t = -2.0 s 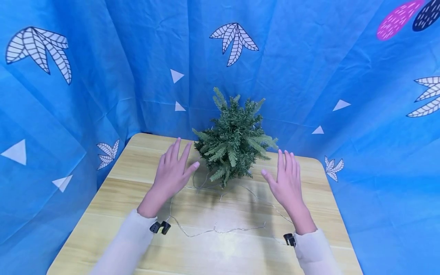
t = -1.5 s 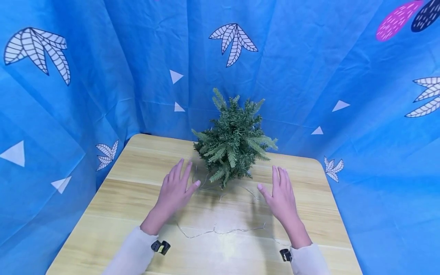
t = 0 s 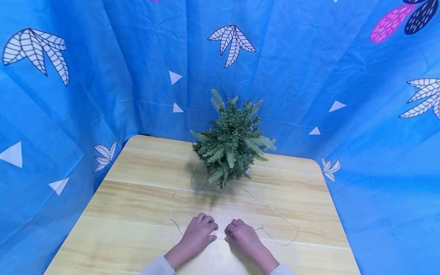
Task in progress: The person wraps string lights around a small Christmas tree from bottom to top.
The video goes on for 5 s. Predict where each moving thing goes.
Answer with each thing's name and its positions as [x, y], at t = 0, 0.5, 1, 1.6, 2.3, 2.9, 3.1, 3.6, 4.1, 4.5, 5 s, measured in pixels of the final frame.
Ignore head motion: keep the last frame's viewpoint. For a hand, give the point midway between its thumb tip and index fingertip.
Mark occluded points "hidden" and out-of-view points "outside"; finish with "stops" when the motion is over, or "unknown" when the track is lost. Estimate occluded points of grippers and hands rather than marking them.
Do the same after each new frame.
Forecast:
white string lights: [221, 238] [222, 226] [225, 219] [221, 227] [225, 215] [223, 202] [222, 196] [220, 187] [216, 183] [214, 183] [218, 176]
left hand: [214, 234] [212, 231] [212, 228] [218, 230] [202, 222] [184, 207] [180, 199] [172, 180] [171, 165] [169, 163] [175, 153]
right hand: [223, 237] [228, 230] [225, 218] [219, 228] [243, 214] [260, 201] [261, 198] [259, 197] [257, 199] [252, 204] [255, 197]

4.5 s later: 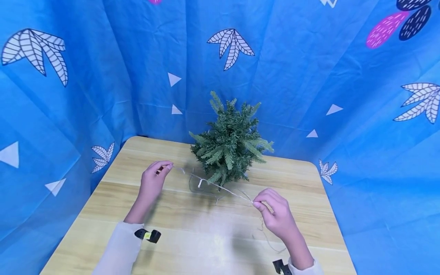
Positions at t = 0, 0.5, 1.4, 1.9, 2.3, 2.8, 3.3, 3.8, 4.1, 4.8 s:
white string lights: [213, 184] [217, 177] [236, 173] [240, 174] [239, 175] [240, 179] [244, 177] [249, 174] [269, 168] [293, 167]
left hand: [168, 164] [174, 154] [188, 149] [196, 147] [198, 145] [194, 147] [191, 150] [218, 153] [258, 156] [290, 167]
right hand: [251, 205] [254, 198] [282, 194] [290, 194] [288, 195] [291, 195] [296, 194] [303, 182] [300, 173] [294, 169]

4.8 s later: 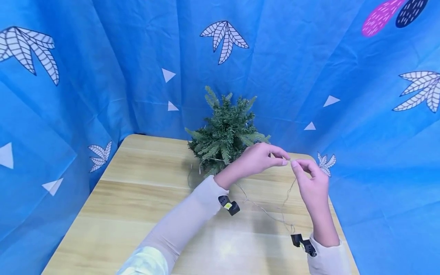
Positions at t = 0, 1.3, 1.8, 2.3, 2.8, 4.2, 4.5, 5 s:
white string lights: [289, 160] [290, 153] [294, 154] [292, 157] [294, 153] [295, 143] [294, 141] [293, 156]
left hand: [286, 161] [282, 146] [293, 153] [290, 155] [290, 143] [295, 131] [295, 128] [301, 129]
right hand: [291, 163] [288, 171] [290, 163] [289, 162] [291, 168] [289, 154] [290, 153] [296, 140]

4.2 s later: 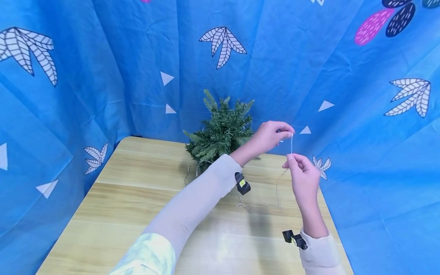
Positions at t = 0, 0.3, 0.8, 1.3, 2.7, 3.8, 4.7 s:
white string lights: [291, 145] [290, 144] [289, 158] [293, 138] [281, 123] [275, 146] [276, 120]
left hand: [292, 134] [291, 131] [297, 132] [292, 131] [280, 92] [277, 125] [274, 94]
right hand: [286, 156] [286, 155] [292, 142] [287, 144] [278, 165] [281, 126] [274, 144]

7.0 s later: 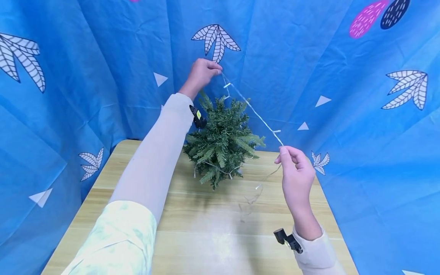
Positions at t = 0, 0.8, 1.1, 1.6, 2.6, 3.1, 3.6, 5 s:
white string lights: [241, 95] [227, 103] [221, 113] [216, 122] [200, 144] [206, 149] [208, 156] [256, 172]
left hand: [219, 69] [206, 65] [195, 70] [181, 73] [169, 110] [172, 121] [176, 125] [253, 170]
right hand: [278, 150] [254, 155] [247, 158] [245, 166] [236, 180] [255, 188] [267, 185] [257, 182]

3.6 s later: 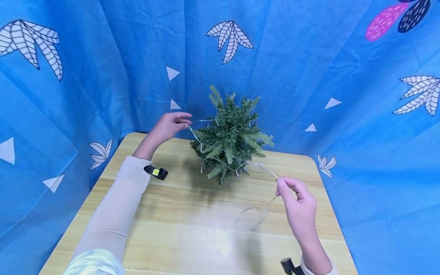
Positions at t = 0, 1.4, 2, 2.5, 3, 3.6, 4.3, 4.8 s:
white string lights: [219, 153] [267, 170] [278, 148] [285, 158] [286, 163] [287, 144] [281, 134] [285, 167]
left hand: [187, 120] [264, 168] [275, 134] [286, 142] [294, 159] [301, 138] [289, 120] [296, 146]
right hand: [277, 183] [267, 180] [271, 181] [282, 173] [284, 167] [288, 168] [286, 171] [290, 168]

